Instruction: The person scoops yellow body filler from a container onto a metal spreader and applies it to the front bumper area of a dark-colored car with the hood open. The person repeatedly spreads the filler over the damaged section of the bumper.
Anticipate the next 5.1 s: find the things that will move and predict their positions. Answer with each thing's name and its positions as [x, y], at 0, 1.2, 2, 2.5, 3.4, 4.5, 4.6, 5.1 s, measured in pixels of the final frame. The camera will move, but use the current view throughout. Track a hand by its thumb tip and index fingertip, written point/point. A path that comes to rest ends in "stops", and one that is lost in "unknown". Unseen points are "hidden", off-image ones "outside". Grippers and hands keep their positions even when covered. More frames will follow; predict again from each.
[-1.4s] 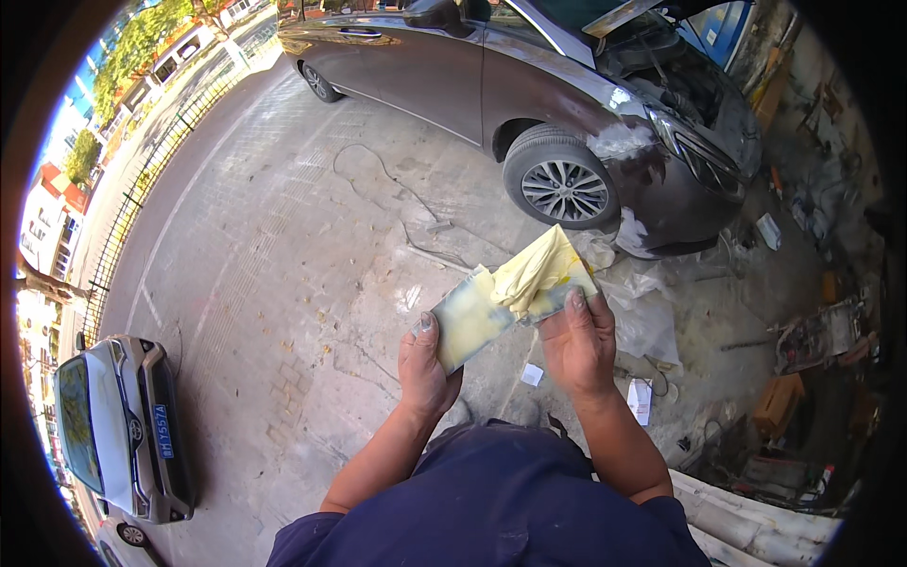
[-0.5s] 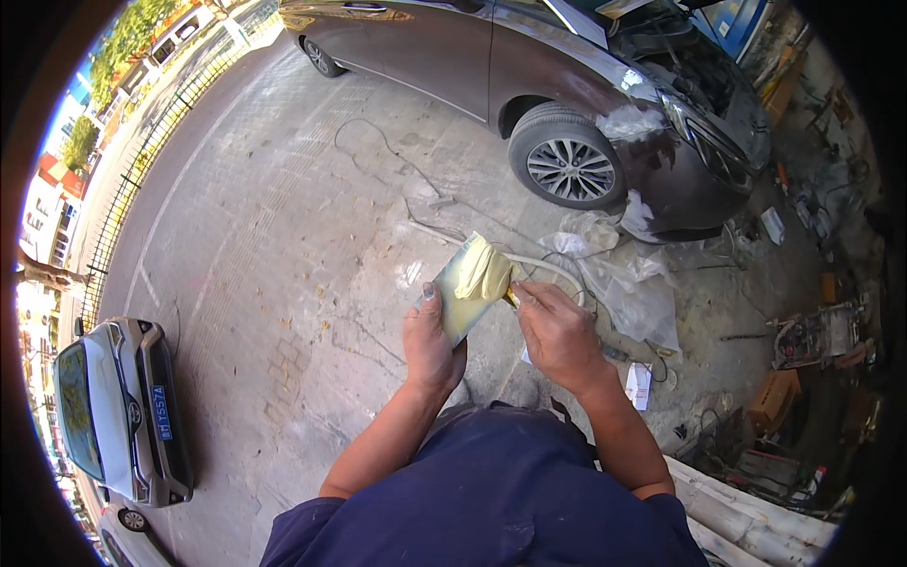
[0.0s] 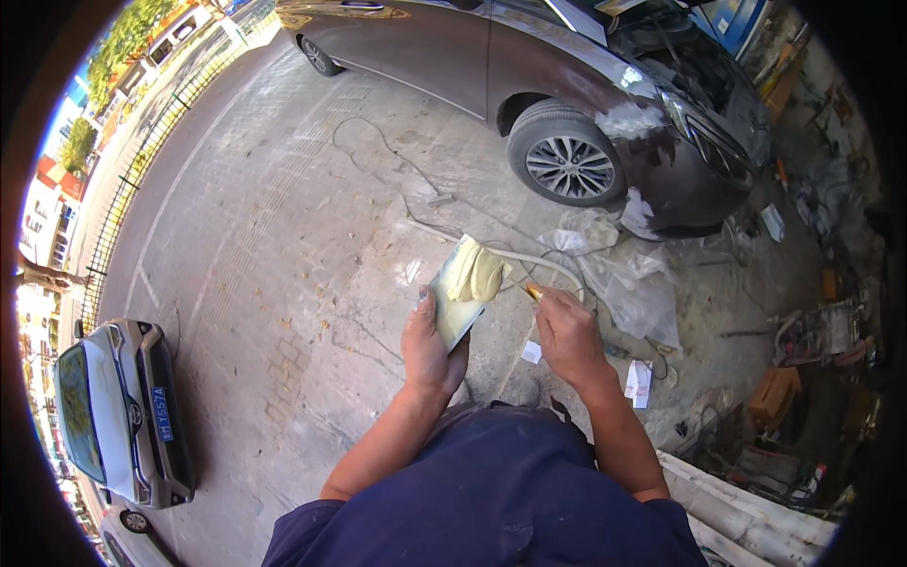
metal filler mixing plate: [465, 291] [452, 269] [448, 266] [469, 262] [448, 275] [459, 284] [457, 270] [470, 252]
metal spreader with yellow-stained edge: [529, 291] [531, 296] [485, 298] [480, 309] [522, 269] [505, 272] [499, 286] [480, 298]
left hand: [422, 290]/[449, 275] [408, 281]/[437, 264] [394, 273]/[430, 261] [442, 287]/[457, 260] [402, 276]/[432, 259] [429, 279]/[454, 267] [417, 275]/[444, 259] [443, 277]/[456, 257]
right hand: [543, 308]/[537, 295] [548, 311]/[535, 290] [499, 326]/[473, 306] [509, 326]/[487, 305] [537, 294]/[516, 268] [515, 308]/[494, 284] [508, 323]/[484, 302] [506, 313]/[490, 291]

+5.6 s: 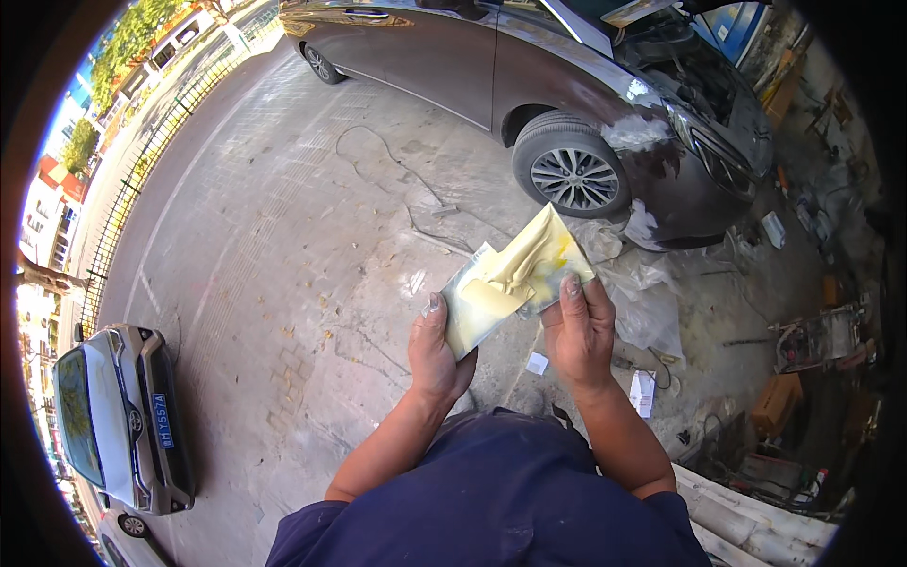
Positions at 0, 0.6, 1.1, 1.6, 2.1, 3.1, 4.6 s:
metal filler mixing plate: [479, 301] [429, 269] [420, 263] [414, 290] [403, 253] [515, 171] [545, 115]
metal spreader with yellow-stained edge: [548, 259] [462, 303] [441, 305] [457, 255] [431, 269] [571, 134] [609, 108]
left hand: [430, 295]/[459, 283] [380, 275]/[417, 266] [401, 283]/[413, 261] [365, 286]/[397, 276] [365, 259]/[400, 254] [482, 155]/[500, 158] [519, 95]/[538, 106]
right hand: [562, 283]/[547, 259] [478, 328]/[454, 308] [456, 314]/[443, 297] [472, 281]/[460, 252] [441, 302]/[415, 282] [580, 151]/[570, 135] [615, 119]/[617, 108]

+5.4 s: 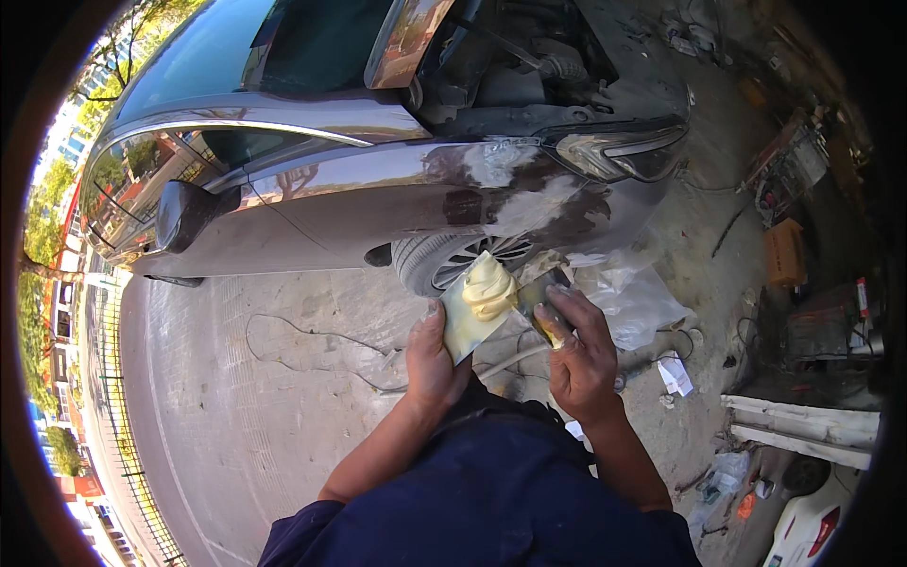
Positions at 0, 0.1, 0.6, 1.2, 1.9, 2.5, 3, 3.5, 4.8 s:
metal filler mixing plate: [476, 305] [481, 286] [445, 188] [508, 134] [539, 179] [532, 151] [563, 152] [533, 190] [533, 139]
metal spreader with yellow-stained edge: [546, 301] [532, 291] [554, 237] [513, 174] [584, 183] [536, 208] [540, 207] [600, 180] [540, 205]
left hand: [428, 303]/[460, 291] [439, 285]/[470, 275] [410, 175]/[440, 174] [471, 127]/[495, 148] [501, 144]/[535, 157] [492, 129]/[519, 145] [538, 153]/[551, 147] [507, 154]/[532, 166] [496, 128]/[519, 139]
right hand: [550, 336]/[534, 307] [537, 330]/[517, 303] [575, 241]/[576, 225] [504, 200]/[490, 168] [568, 197]/[578, 172] [545, 229]/[547, 201] [538, 227]/[540, 198] [597, 207]/[611, 180] [555, 224]/[553, 200]

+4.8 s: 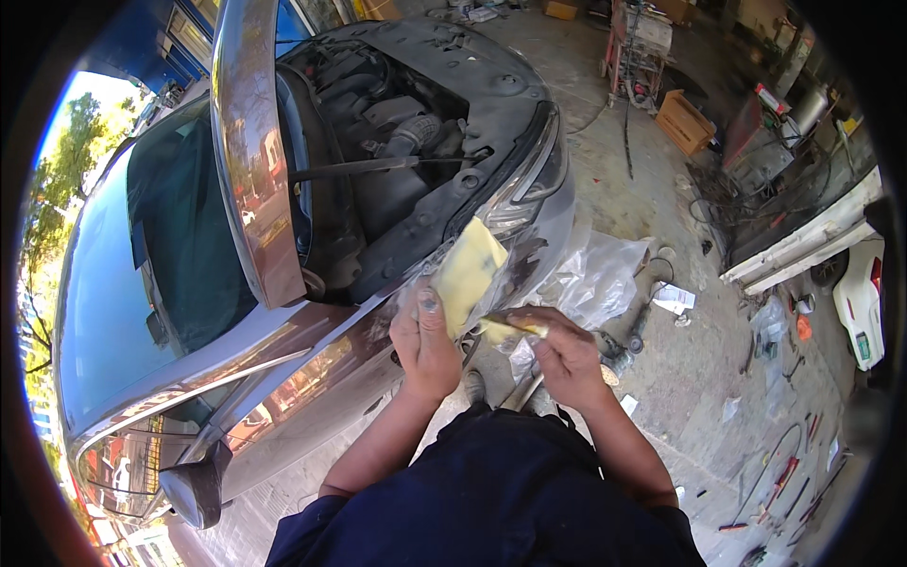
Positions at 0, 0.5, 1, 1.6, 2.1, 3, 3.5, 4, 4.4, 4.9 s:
metal filler mixing plate: [466, 275] [476, 310] [412, 309] [385, 368] [376, 359] [400, 360] [397, 356] [375, 343] [386, 324] [381, 316]
metal spreader with yellow-stained edge: [512, 327] [532, 300] [481, 334] [438, 272] [443, 272] [452, 299] [472, 317] [430, 289] [448, 333] [426, 342]
left hand: [428, 295]/[450, 277] [423, 305]/[455, 288] [367, 323]/[389, 299] [342, 380]/[363, 361] [334, 368]/[358, 349] [355, 362]/[385, 349] [353, 353]/[385, 335] [329, 330]/[359, 328] [346, 312]/[381, 310] [341, 313]/[373, 304]
right hand: [536, 335]/[521, 315] [532, 316]/[520, 287] [505, 348]/[481, 330] [456, 296]/[427, 282] [468, 299]/[437, 286] [468, 314]/[459, 292] [475, 329]/[466, 313] [426, 325]/[422, 289] [450, 350]/[454, 324] [439, 362]/[431, 342]

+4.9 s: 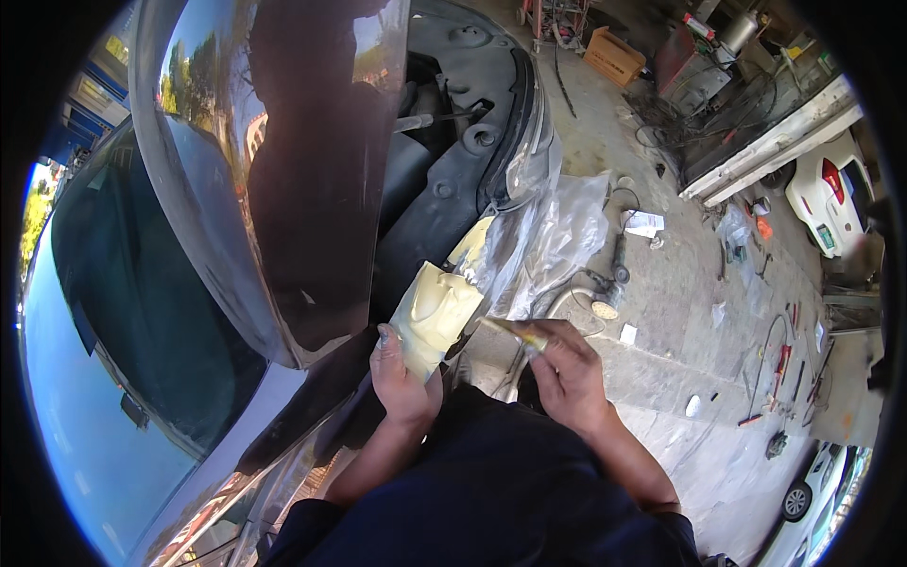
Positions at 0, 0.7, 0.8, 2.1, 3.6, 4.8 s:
metal filler mixing plate: [432, 318] [432, 350] [431, 350] [439, 357] [437, 360] [435, 373]
metal spreader with yellow-stained edge: [513, 332] [502, 226] [501, 229] [502, 220] [488, 237] hidden
left hand: [381, 331]/[414, 307] [375, 352]/[409, 339] [375, 353]/[408, 340] [383, 354]/[412, 354] [380, 357]/[409, 357] [376, 376]/[411, 367]
right hand: [534, 349]/[521, 330] [502, 250]/[501, 225] [498, 253]/[498, 228] [515, 245]/[505, 218] [495, 272]/[485, 240] [512, 180]/[496, 181]

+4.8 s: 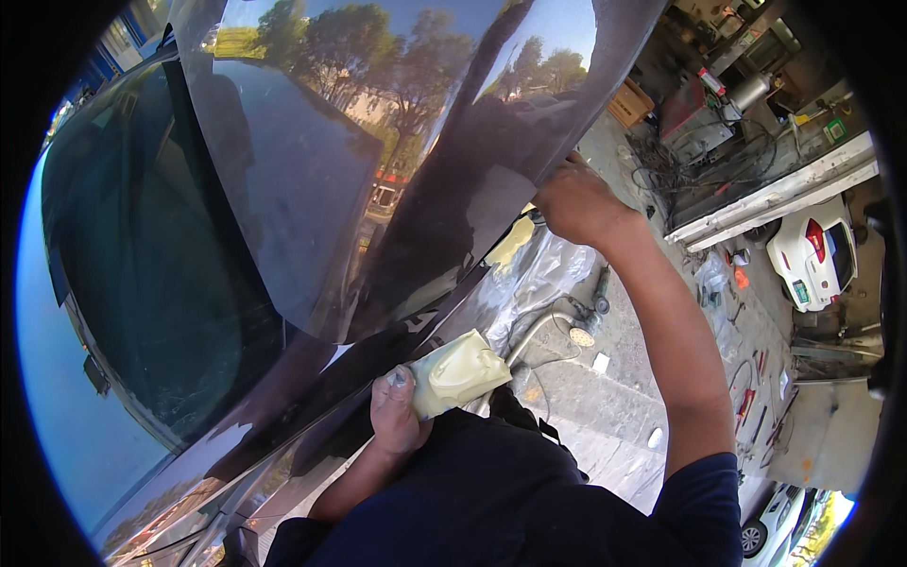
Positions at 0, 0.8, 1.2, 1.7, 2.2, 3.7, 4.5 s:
metal filler mixing plate: [456, 374] [449, 375] [448, 374] [442, 376] [439, 373] [471, 347] [437, 358]
metal spreader with yellow-stained edge: hidden [524, 224] [548, 275] [522, 274] [491, 305] [568, 351] [516, 344]
left hand: [395, 371]/[430, 365] [390, 373]/[424, 364] [387, 365]/[420, 360] [381, 363]/[412, 356] [375, 358]/[413, 351] [420, 351]/[453, 330] [390, 371]/[415, 343]
right hand: [551, 200]/[533, 199] [524, 225]/[515, 223] [556, 284]/[552, 266] [514, 288]/[521, 262] [494, 330]/[496, 301] [566, 372]/[564, 352] [528, 336]/[525, 324]

